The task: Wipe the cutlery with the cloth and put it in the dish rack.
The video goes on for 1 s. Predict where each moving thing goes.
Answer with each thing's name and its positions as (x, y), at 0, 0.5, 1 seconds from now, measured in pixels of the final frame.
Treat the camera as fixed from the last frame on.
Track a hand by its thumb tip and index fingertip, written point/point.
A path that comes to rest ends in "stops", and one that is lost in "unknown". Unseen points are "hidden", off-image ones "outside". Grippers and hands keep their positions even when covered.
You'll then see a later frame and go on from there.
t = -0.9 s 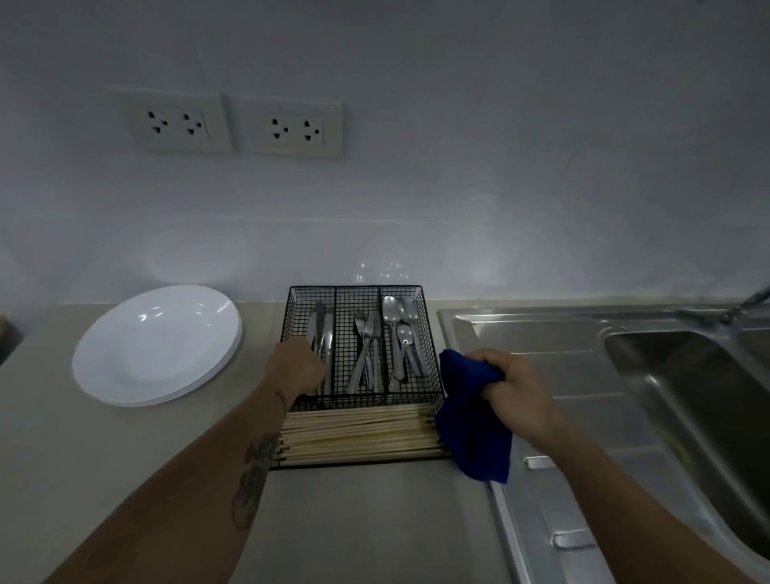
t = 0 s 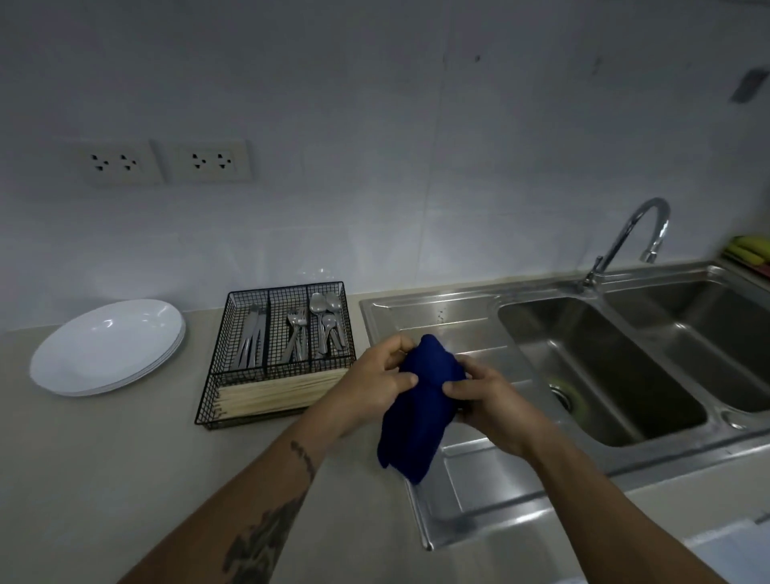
blue cloth: (420, 407) (444, 465) (437, 459)
left hand: (413, 377)/(425, 361) (404, 444)/(407, 428) (422, 479)/(404, 436)
right hand: (442, 392)/(430, 360) (480, 423)/(471, 393) (458, 485)/(450, 452)

